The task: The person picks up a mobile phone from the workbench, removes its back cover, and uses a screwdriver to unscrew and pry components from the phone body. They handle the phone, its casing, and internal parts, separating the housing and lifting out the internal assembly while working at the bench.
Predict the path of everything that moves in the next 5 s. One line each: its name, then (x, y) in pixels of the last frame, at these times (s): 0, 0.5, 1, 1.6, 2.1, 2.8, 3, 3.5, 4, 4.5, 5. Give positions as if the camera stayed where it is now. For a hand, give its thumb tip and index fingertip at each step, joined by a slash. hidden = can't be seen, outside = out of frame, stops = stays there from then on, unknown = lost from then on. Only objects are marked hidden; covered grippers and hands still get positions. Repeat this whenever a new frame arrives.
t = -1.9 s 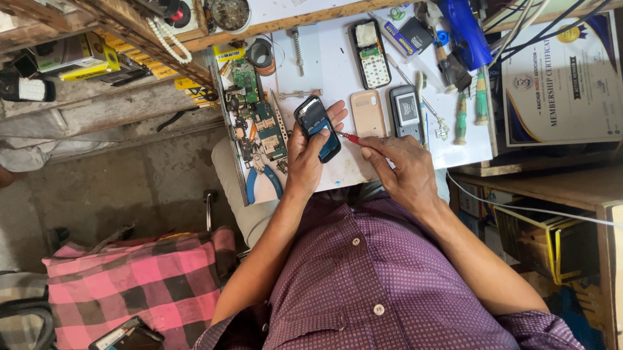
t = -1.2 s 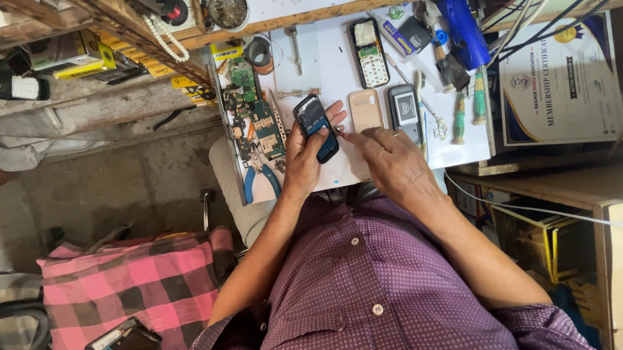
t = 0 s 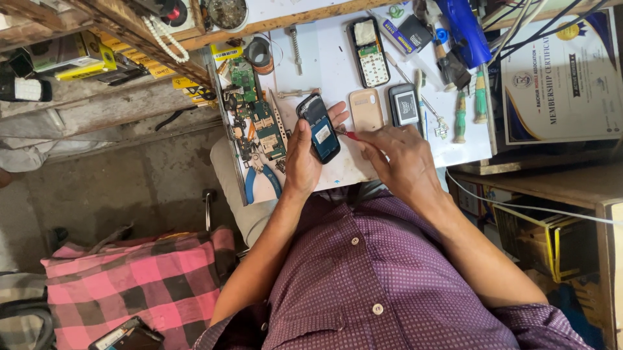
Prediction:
red screwdriver: (353, 137) (361, 136) (350, 134) (360, 136) (356, 136) (358, 136) (359, 137) (356, 136) (361, 136) (360, 132) (397, 136)
right hand: (362, 149)/(356, 133) (363, 147)/(364, 121) (366, 148)/(354, 133) (362, 149)/(360, 128) (365, 150)/(357, 130) (365, 150)/(356, 129) (363, 148)/(359, 126) (364, 147)/(354, 130) (362, 144)/(360, 122) (376, 146)/(369, 132) (402, 145)/(400, 132)

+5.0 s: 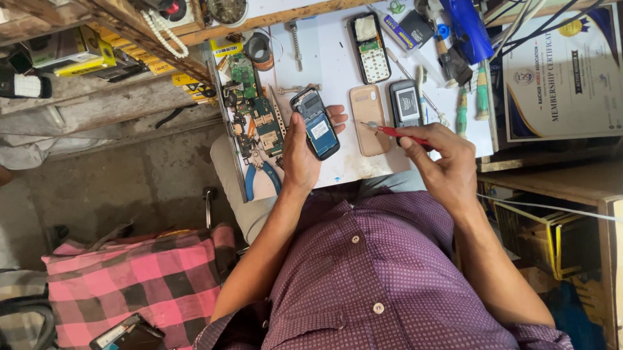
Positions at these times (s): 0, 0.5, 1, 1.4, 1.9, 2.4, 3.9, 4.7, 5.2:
black keypad phone body: (315, 123) (347, 137) (356, 140) (323, 133) (321, 133) (322, 133) (429, 38) (393, 49) (342, 84)
red screwdriver: (397, 133) (414, 141) (414, 141) (444, 129) (463, 139) (428, 110) (434, 128) (391, 137) (405, 129)
left hand: (293, 116)/(317, 94) (358, 135)/(366, 116) (366, 138)/(373, 120) (336, 125)/(341, 106) (337, 128)/(339, 107) (340, 129)/(340, 109) (418, 24)/(436, 3) (367, 63)/(392, 26) (349, 94)/(345, 63)
right hand: (402, 142)/(400, 129) (421, 144)/(420, 136) (423, 143)/(421, 136) (455, 130)/(450, 116) (449, 130)/(457, 127) (435, 113)/(437, 100) (433, 130)/(447, 126) (388, 142)/(400, 112) (403, 135)/(420, 111)

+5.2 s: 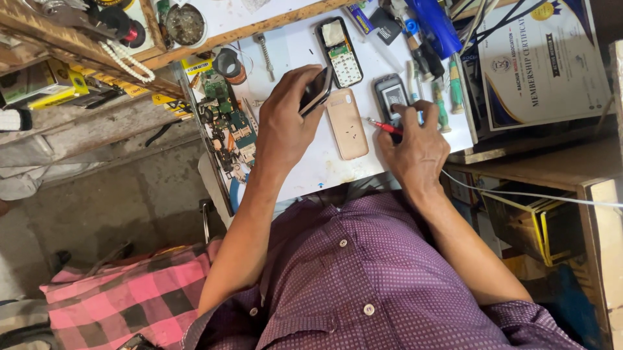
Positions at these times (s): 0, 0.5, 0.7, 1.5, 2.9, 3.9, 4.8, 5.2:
black keypad phone body: (316, 90) (288, 110) (275, 123) (289, 115) (304, 106) (300, 101) (311, 98) (318, 108)
red screwdriver: (386, 127) (402, 121) (384, 113) (374, 115) hidden hidden hidden hidden
left hand: (325, 100)/(316, 70) (312, 118)/(301, 96) (267, 102)/(289, 91) (255, 91)/(304, 77) (280, 98)/(312, 82) (280, 106)/(296, 82) (296, 107)/(301, 79) (313, 116)/(297, 75)
right hand: (385, 133)/(400, 108) (398, 126)/(406, 107) (388, 133)/(389, 102) (381, 134)/(379, 116) (317, 74)/(305, 66) (320, 65)/(304, 59) (323, 58)/(307, 55) (324, 122)/(308, 61)

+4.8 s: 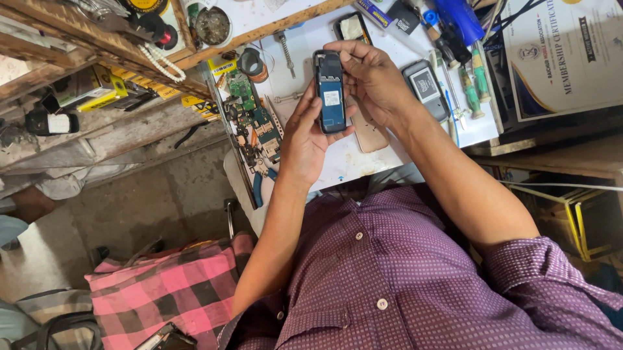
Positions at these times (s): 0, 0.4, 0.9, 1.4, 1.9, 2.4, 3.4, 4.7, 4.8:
black keypad phone body: (330, 92) (337, 102) (349, 113) (348, 113) (349, 114) (350, 124) (341, 118) (358, 124) (359, 125)
left hand: (316, 101)/(321, 74) (333, 109)/(316, 71) (348, 115)/(318, 73) (354, 145)/(320, 76) (357, 146)/(321, 77) (340, 125)/(324, 90) (323, 114)/(319, 93) (321, 127)/(332, 112) (323, 125)/(334, 112)
right hand: (342, 53)/(326, 50) (343, 115)/(327, 56) (366, 177)/(322, 78) (372, 173)/(325, 92) (368, 173)/(327, 94) (367, 186)/(332, 87) (341, 128)/(338, 101) (365, 146)/(349, 107) (368, 148)/(350, 110)

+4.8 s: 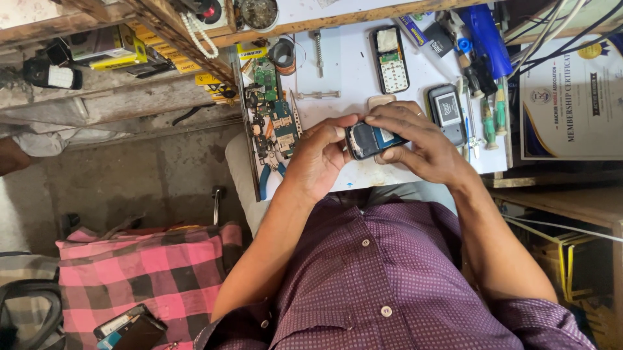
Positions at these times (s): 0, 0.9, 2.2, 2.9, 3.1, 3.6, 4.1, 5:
black keypad phone body: (375, 137) (366, 163) (357, 113) (358, 115) (361, 119) (360, 115) (372, 105) (380, 100)
gold phone front housing: hidden hidden hidden hidden hidden (351, 132) (351, 120) (301, 116)
left hand: (338, 131)/(352, 120) (332, 170)/(377, 127) (363, 145)/(335, 75) (361, 133)/(335, 81) (357, 125)/(340, 86) (349, 116)/(333, 75) (345, 123)/(330, 76) (283, 119)/(274, 82)
right hand: (380, 161)/(370, 121) (381, 177)/(359, 155) (367, 158)/(366, 119) (371, 149)/(369, 122) (376, 150)/(374, 125) (377, 144)/(371, 122) (405, 122)/(383, 110) (416, 112)/(389, 109)

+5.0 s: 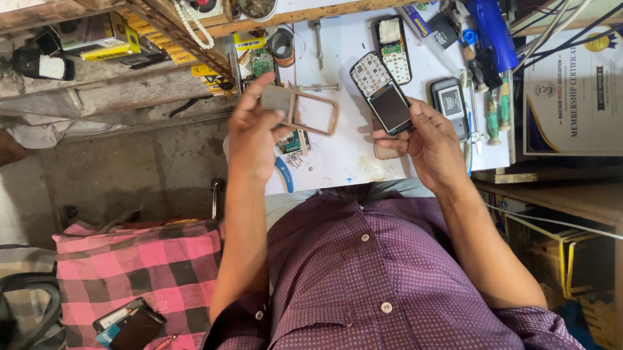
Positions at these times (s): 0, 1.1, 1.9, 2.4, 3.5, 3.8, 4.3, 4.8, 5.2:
black keypad phone body: (382, 93) (370, 104) (364, 130) (369, 78) (363, 81) (361, 82) (361, 83) (370, 89) (366, 88)
gold phone front housing: (300, 110) (284, 123) (279, 120) stops
left hand: (282, 112)/(272, 74) (290, 150)/(275, 137) (341, 136)/(327, 97) (359, 105)/(359, 95) (349, 105)/(354, 96) (346, 103)/(353, 96) (350, 106)/(352, 97) (353, 116)/(359, 105) (363, 113)/(345, 85)
right hand: (418, 106)/(390, 103) (406, 114)/(379, 116) (397, 98)/(384, 125) (382, 101)/(382, 72) (377, 107)/(372, 73) (377, 103)/(368, 80) (373, 104)/(367, 80) (366, 117)/(365, 87) (360, 115)/(365, 90)

